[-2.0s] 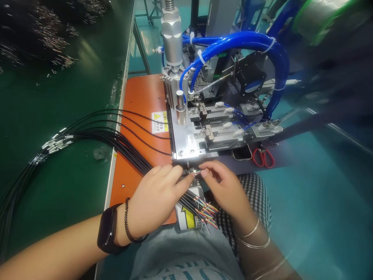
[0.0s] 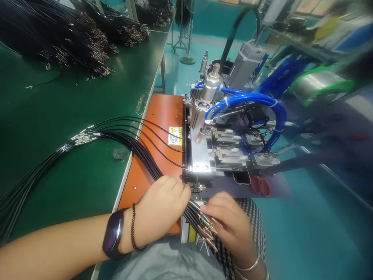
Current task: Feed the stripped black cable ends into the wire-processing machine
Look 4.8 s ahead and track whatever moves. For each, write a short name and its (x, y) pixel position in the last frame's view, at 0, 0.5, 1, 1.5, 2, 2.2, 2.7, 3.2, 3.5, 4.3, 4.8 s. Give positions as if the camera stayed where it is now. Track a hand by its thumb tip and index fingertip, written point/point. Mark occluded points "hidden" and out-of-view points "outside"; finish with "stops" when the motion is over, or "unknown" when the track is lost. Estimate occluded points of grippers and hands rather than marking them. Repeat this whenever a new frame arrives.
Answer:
bundle of black cables: (125, 139) (121, 137) (122, 138) (124, 137) (125, 137) (124, 137) (130, 137) (130, 138) (133, 139) (129, 139) (129, 139)
left hand: (179, 196)/(186, 191) (182, 193)/(190, 186) (187, 199)/(199, 191) (184, 190)/(189, 189) (186, 190)/(186, 191) (185, 192)/(190, 191) (183, 191)/(194, 186) (182, 191)/(193, 188) (181, 192)/(201, 187) (187, 194)/(200, 188) (183, 195)/(185, 195)
right hand: (207, 215)/(199, 209) (201, 195)/(196, 192) (196, 196)/(194, 197) (207, 194)/(204, 192) (204, 191)/(200, 194) (204, 190)/(199, 191) (204, 190)/(203, 194) (206, 187)/(207, 192) (206, 185)/(205, 189) (207, 184)/(202, 180) (204, 184)/(204, 188)

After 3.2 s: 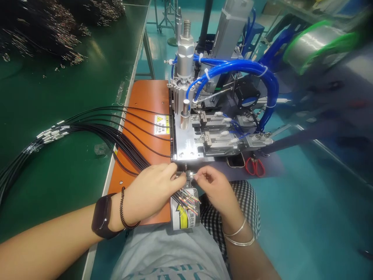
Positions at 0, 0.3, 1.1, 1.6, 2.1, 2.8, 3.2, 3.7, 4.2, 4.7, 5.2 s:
bundle of black cables: (104, 131) (106, 132) (103, 133) (102, 132) (101, 133) (94, 130) (98, 130) stops
left hand: (170, 182)/(182, 178) (169, 183)/(191, 175) (175, 184)/(189, 177) (171, 185)/(174, 185) (165, 188)/(171, 189) (165, 187)/(170, 191) (170, 187)/(185, 174) (173, 183)/(179, 178) (170, 181)/(171, 185) (167, 181)/(170, 185) (171, 184)/(183, 179)
right hand: (195, 176)/(198, 180) (196, 174)/(195, 178) (196, 172)/(192, 169) (194, 173)/(194, 176) (186, 211)/(176, 201) (189, 204)/(178, 197) (193, 183)/(189, 183) (196, 182)/(191, 181) (194, 181)/(189, 179) (192, 181)/(189, 181) (193, 179)/(185, 179)

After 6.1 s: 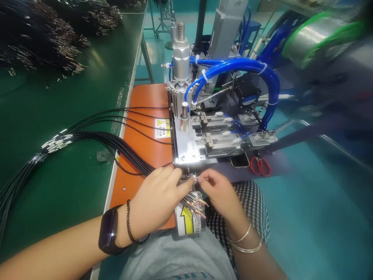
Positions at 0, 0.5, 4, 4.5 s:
bundle of black cables: (106, 138) (105, 139) (94, 137) (94, 137)
left hand: (178, 187)/(193, 180) (180, 188)/(193, 179) (172, 187)/(179, 182) (176, 189)/(184, 183)
right hand: (199, 178)/(200, 184) (200, 176)/(199, 179) (213, 190)/(206, 177) (191, 184)/(181, 182)

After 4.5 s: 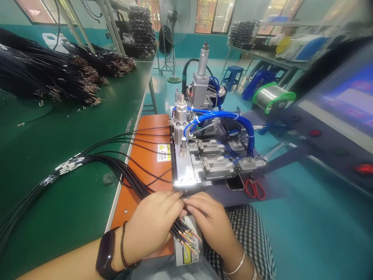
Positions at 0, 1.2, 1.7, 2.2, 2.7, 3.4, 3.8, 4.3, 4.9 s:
left hand: (176, 211)/(183, 205) (172, 207)/(176, 209) (174, 212)/(187, 204) (176, 210)/(193, 201) (179, 209)/(193, 202) (179, 210)/(193, 201) (175, 209)/(180, 207) (167, 215)/(179, 203) (171, 211)/(179, 201)
right hand: (190, 205)/(181, 203) (189, 205)/(185, 204) (191, 205)/(185, 207) (196, 201)/(197, 207) (196, 201)/(198, 205) (196, 197)/(195, 199) (196, 197)/(196, 200) (198, 209)/(195, 201) (189, 223)/(181, 217)

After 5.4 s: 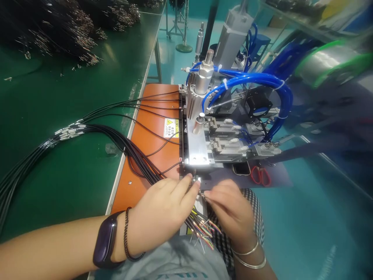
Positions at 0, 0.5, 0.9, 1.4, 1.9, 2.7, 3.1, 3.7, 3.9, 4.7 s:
bundle of black cables: (115, 133) (115, 132) (114, 132) (115, 132) (115, 132) (122, 130) (124, 131) stops
black cable with stripped end: (134, 171) (133, 164) (133, 163) (134, 163) (133, 162) (136, 159) stops
left hand: (183, 200)/(198, 185) (187, 187)/(188, 187) (188, 187)/(185, 189) (183, 188)/(184, 192) (186, 184)/(185, 190) (184, 184)/(198, 181) (184, 185)/(199, 181) (187, 187)/(199, 181) (188, 185)/(200, 181) (188, 187)/(194, 182)
right hand: (209, 198)/(203, 196) (208, 200)/(200, 192) (209, 187)/(204, 186) (203, 188)/(197, 191) (202, 183)/(199, 182) (204, 181)/(205, 187) (204, 182)/(205, 184) (203, 177)/(203, 182) (203, 176)/(200, 177) (204, 176)/(202, 179)

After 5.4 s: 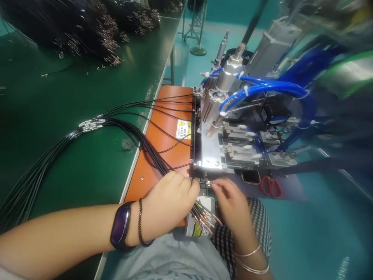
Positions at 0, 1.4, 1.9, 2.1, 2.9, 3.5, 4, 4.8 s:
bundle of black cables: (129, 128) (129, 126) (122, 117) (115, 119) (119, 127) (120, 129) (125, 133) (120, 131)
left hand: (187, 192)/(195, 183) (176, 181)/(179, 187) (141, 181)/(159, 167) (133, 153)/(147, 136) (131, 163)/(153, 156) (147, 182)/(160, 184) (153, 255)/(186, 235) (147, 219)/(175, 206)
right hand: (214, 185)/(210, 185) (215, 201)/(206, 195) (189, 253)/(188, 238) (188, 248)/(194, 242) (224, 246)/(225, 245) (209, 251)/(215, 255) (197, 221)/(201, 227) (177, 217)/(180, 211)

